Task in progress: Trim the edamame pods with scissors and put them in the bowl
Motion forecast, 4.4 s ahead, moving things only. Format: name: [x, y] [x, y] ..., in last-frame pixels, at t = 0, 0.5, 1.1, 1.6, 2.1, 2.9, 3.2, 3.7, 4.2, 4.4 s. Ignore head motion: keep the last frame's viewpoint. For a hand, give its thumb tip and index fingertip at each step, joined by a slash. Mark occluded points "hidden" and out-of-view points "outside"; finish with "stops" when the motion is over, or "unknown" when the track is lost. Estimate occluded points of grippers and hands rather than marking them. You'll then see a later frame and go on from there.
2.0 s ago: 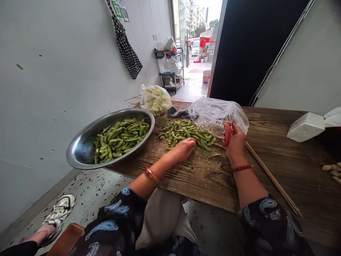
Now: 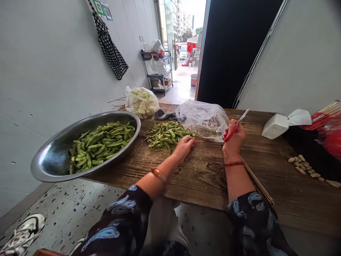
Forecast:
red-handled scissors: [235, 127] [233, 126] [230, 126] [227, 126] [207, 134] [191, 147] [189, 148] stops
green edamame pod: hidden hidden hidden [202, 128] [182, 138] [178, 138] [181, 140] stops
left hand: [196, 141]/[197, 143] [216, 131]/[218, 131] [212, 135]/[214, 134] [209, 130]/[207, 131] [188, 137]/[186, 137] [180, 137]/[181, 139] [183, 140]/[184, 141] [182, 139]/[181, 142] [184, 142]/[181, 146] [184, 142]/[180, 146]
right hand: [232, 121]/[231, 122] [230, 121]/[230, 121] [226, 121]/[226, 121] [223, 122]/[222, 121] [200, 131]/[201, 128] [184, 148]/[186, 139] [183, 151]/[185, 142] [182, 151]/[182, 143] [180, 152]/[185, 151] [181, 151]/[183, 150]

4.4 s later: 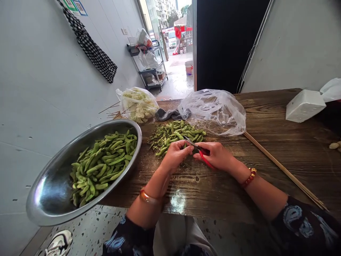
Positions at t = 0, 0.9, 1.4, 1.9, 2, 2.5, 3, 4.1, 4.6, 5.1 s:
red-handled scissors: [199, 151] [203, 147] [200, 150] [199, 152] [198, 151] [203, 148] [206, 144] [205, 141] [203, 142] [201, 151]
left hand: [196, 147]/[192, 151] [187, 140]/[183, 139] [194, 145]/[190, 145] [194, 145]/[189, 145] [193, 145]/[189, 145] [191, 145]/[190, 141] [188, 150]/[193, 135] [192, 142]/[194, 140] [195, 146]/[195, 146] [194, 144]/[195, 145]
right hand: [194, 157]/[196, 155] [195, 149]/[196, 139] [194, 155]/[194, 142] [194, 155]/[193, 145] [194, 156]/[193, 145] [196, 150]/[196, 140] [199, 146]/[199, 136] [197, 148]/[197, 136] [197, 148]/[195, 139] [195, 156]/[195, 143]

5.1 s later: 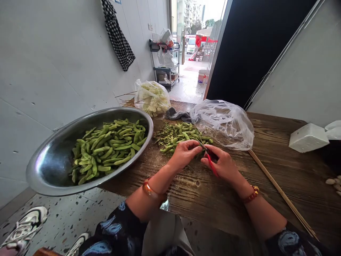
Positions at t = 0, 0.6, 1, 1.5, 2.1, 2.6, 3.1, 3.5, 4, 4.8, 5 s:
red-handled scissors: [208, 156] [208, 157] [210, 154] [209, 155] [217, 147] [216, 148] [217, 147] [220, 144] [223, 144] [207, 155] [207, 154]
green edamame pod: [202, 149] [201, 150] [193, 144] [200, 145] [182, 144] hidden hidden hidden hidden hidden hidden
left hand: [205, 148]/[204, 149] [205, 150]/[204, 150] [197, 141]/[192, 141] [201, 144]/[195, 145] [187, 135]/[184, 140] [196, 156]/[196, 152] [199, 147]/[197, 150] [202, 148]/[200, 150] [202, 144]/[201, 144] [204, 145]/[202, 147] [205, 148]/[203, 149]
right hand: [201, 159]/[202, 147] [202, 158]/[201, 150] [203, 156]/[203, 146] [202, 157]/[203, 148] [210, 148]/[209, 142] [210, 149]/[209, 142] [210, 148]/[209, 141] [212, 147]/[211, 140] [212, 146]/[214, 138] [201, 157]/[201, 147] [200, 157]/[201, 147]

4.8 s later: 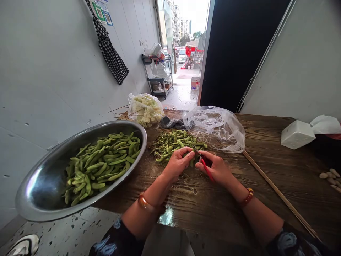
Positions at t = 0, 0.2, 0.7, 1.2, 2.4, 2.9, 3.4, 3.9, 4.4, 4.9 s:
red-handled scissors: [202, 161] [202, 161] [202, 160] [203, 161] [204, 160] [212, 154] [209, 155] [209, 156] [207, 157] [206, 158]
green edamame pod: [194, 156] [196, 157] [195, 156] [186, 151] [188, 150] hidden hidden hidden hidden hidden
green edamame pod: hidden hidden hidden hidden hidden hidden hidden [179, 149] [188, 152] [193, 156]
left hand: [197, 153]/[196, 154] [198, 155]/[198, 156] [197, 154]/[196, 155] [189, 148]/[185, 148] [187, 145]/[184, 148] [179, 143]/[178, 143] [180, 151]/[184, 144] [183, 149]/[183, 147] [192, 151]/[192, 149] [198, 155]/[194, 155]
right hand: [195, 164]/[196, 153] [195, 165]/[196, 154] [196, 164]/[195, 158] [196, 163]/[196, 155] [197, 161]/[198, 153] [205, 154]/[205, 148] [202, 157]/[202, 150] [202, 157]/[202, 150] [200, 159]/[200, 151] [198, 162]/[198, 151]

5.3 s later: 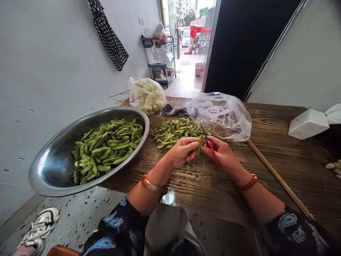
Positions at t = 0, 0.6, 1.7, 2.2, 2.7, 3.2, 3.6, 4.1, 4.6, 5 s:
red-handled scissors: [209, 144] [207, 146] [207, 149] [207, 146] [208, 147] [209, 146] [206, 151] [210, 147] [209, 147] [207, 149]
green edamame pod: [201, 143] [196, 139] [193, 142] [191, 134] [198, 138] [197, 137] [189, 137] hidden hidden hidden
left hand: [203, 144]/[205, 144] [200, 141]/[199, 140] [198, 140]/[196, 140] [190, 135]/[186, 134] [197, 139]/[192, 140] [197, 138]/[192, 139] [192, 135]/[188, 136] [179, 128]/[175, 133] [183, 141]/[184, 140] [192, 137]/[188, 136]

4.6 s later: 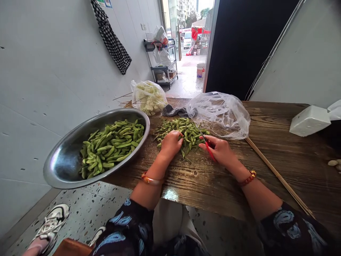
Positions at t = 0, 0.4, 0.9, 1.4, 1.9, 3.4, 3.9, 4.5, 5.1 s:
red-handled scissors: [207, 144] [205, 147] [203, 148] [203, 148] [205, 145] [208, 142] [207, 143] [209, 139] [212, 138]
green edamame pod: [181, 137] [181, 135] [185, 138] [191, 142] [186, 136] [182, 135] hidden hidden hidden
left hand: [183, 140]/[183, 139] [189, 135]/[187, 134] [195, 141]/[193, 141] [195, 140]/[193, 141] [187, 133]/[183, 134] [185, 132]/[183, 134] [185, 139]/[188, 138] [195, 138]/[193, 139] [202, 143]/[201, 144]
right hand: [199, 146]/[199, 139] [198, 148]/[198, 140] [197, 152]/[196, 142] [197, 151]/[197, 143] [198, 147]/[199, 140] [201, 143]/[201, 138] [200, 144]/[200, 138] [202, 142]/[200, 137] [202, 141]/[204, 132]

